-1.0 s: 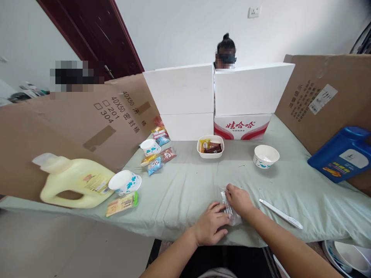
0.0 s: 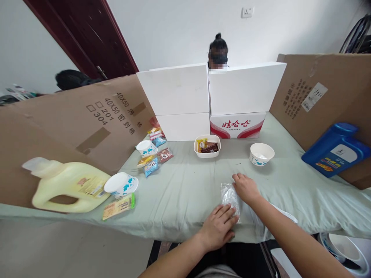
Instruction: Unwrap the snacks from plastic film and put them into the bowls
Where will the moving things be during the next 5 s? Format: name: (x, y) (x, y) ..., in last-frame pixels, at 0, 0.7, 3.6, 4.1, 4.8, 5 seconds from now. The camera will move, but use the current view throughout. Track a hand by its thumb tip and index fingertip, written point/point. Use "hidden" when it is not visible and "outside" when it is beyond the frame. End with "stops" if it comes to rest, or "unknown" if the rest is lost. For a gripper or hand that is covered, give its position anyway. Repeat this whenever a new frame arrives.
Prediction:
brown snack packet: (165, 155) (165, 155) (185, 156) (206, 186) (218, 202) (214, 199)
clear plastic film: (165, 155) (165, 155) (184, 156) (207, 186) (219, 201) (214, 199)
white utility knife: (285, 215) (285, 215) (285, 215) (266, 203) (248, 201) (232, 201)
left hand: (236, 236)/(239, 218) (228, 210)/(233, 209) (189, 160)/(186, 155) (206, 187)/(204, 171) (211, 216)/(215, 208) (209, 212)/(213, 207)
right hand: (232, 184)/(231, 182) (236, 219)/(230, 198) unknown

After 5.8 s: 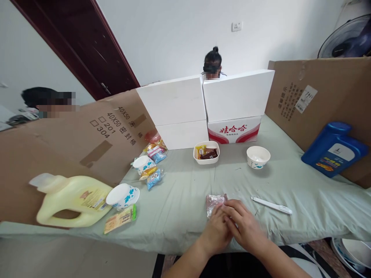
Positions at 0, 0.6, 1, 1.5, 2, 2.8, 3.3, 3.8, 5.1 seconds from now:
brown snack packet: (216, 203) (218, 205) (220, 204) (218, 203) (218, 203) (217, 202) (207, 177) (209, 145) (210, 146)
clear plastic film: (216, 203) (212, 204) (216, 204) (219, 204) (217, 204) (216, 219) (211, 210) (211, 210) (218, 223)
left hand: (233, 225)/(240, 213) (183, 214)/(185, 214) (212, 213)/(219, 207) (206, 178)/(208, 178) (212, 196)/(214, 195) (212, 214)/(213, 204) (206, 185)/(207, 171) (216, 159)/(216, 156) (192, 226)/(195, 227)
right hand: (231, 213)/(224, 206) (232, 219)/(228, 216) (232, 224)/(228, 225) (232, 223)/(228, 225) (232, 224)/(229, 225) (236, 212)/(234, 208) (237, 199)/(233, 190) (237, 199)/(232, 191) (248, 240)/(248, 242)

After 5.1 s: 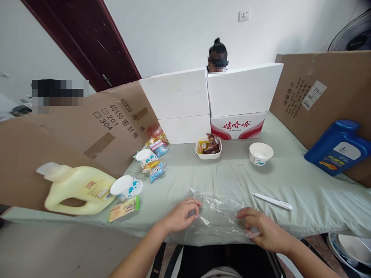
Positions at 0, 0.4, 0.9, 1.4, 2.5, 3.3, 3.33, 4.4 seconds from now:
clear plastic film: (219, 216) (213, 205) (213, 201) (212, 199) (211, 204) (200, 207) (200, 207) (216, 203)
left hand: (194, 218)/(196, 219) (196, 205)/(191, 202) (194, 196)/(190, 189) (189, 189)/(186, 186) (184, 198)/(185, 190) (171, 198)/(173, 192) (169, 197)/(171, 191) (189, 220)/(194, 221)
right hand: (248, 233)/(248, 235) (230, 207)/(236, 209) (237, 191)/(235, 193) (238, 195)/(237, 197) (237, 194)/(238, 197) (215, 209)/(212, 193) (215, 209)/(212, 193) (247, 224)/(239, 220)

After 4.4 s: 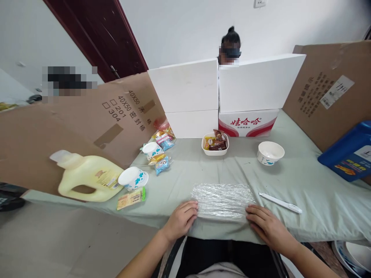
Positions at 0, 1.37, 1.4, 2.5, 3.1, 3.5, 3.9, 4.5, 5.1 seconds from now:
clear plastic film: (222, 201) (221, 191) (221, 191) (230, 199) (224, 198) (227, 195) (227, 193) (232, 194) (230, 212)
left hand: (194, 215)/(199, 216) (217, 201)/(213, 184) (215, 200)/(210, 184) (238, 227)/(244, 215) (229, 216)/(232, 206) (229, 212)/(229, 214) (220, 205)/(225, 200) (226, 191)/(225, 191) (224, 216)/(229, 216)
right hand: (252, 224)/(245, 219) (227, 202)/(226, 187) (229, 202)/(228, 186) (242, 203)/(237, 206) (226, 184)/(226, 186) (228, 184)/(227, 181) (227, 209)/(223, 193) (236, 193)/(238, 182) (239, 219)/(234, 218)

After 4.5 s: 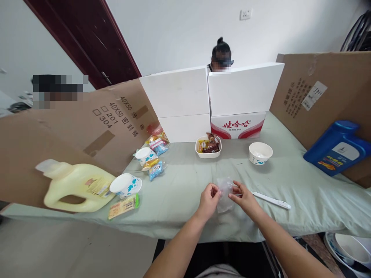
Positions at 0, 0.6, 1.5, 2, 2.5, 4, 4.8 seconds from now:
clear plastic film: (225, 195) (224, 213) (223, 202) (217, 201) (221, 203) hidden hidden
left hand: (219, 192)/(218, 192) (218, 217)/(223, 217) (216, 204)/(217, 195) (214, 203)/(216, 197) (213, 206)/(215, 200) (214, 211)/(217, 209) (168, 172)/(165, 166)
right hand: (229, 193)/(231, 183) (233, 218)/(227, 218) (230, 208)/(227, 201) (223, 205)/(216, 197) (226, 209)/(223, 200) (254, 152)/(256, 152) (241, 210)/(236, 200)

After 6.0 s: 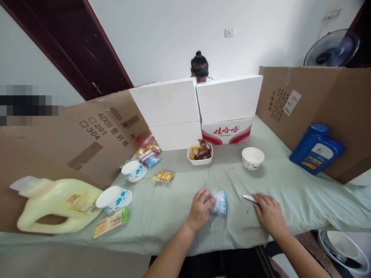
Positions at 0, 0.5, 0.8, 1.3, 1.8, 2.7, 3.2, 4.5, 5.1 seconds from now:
white utility knife: (258, 202) (224, 204) (255, 204) (262, 206) stops
blue snack packet: (219, 203) (215, 200) (215, 202) (214, 202) (209, 203) (211, 203) (198, 176) (201, 149) (201, 149)
clear plastic film: (219, 202) (215, 198) (215, 201) (214, 199) (216, 199) (215, 211) (207, 213) (218, 216) (216, 224)
left hand: (207, 203)/(215, 199) (210, 208)/(212, 206) (207, 205)/(206, 198) (210, 207)/(210, 204) (192, 212)/(193, 211) (207, 201)/(211, 196) (197, 183)/(196, 172) (191, 254)/(198, 235) (189, 224)/(191, 226)
right hand: (255, 204)/(251, 197) (224, 206)/(216, 202) (251, 203)/(246, 199) (221, 207)/(220, 201) (239, 208)/(236, 205) (229, 214)/(226, 218) (226, 201)/(221, 194) (243, 245)/(233, 220) (238, 212)/(233, 201)

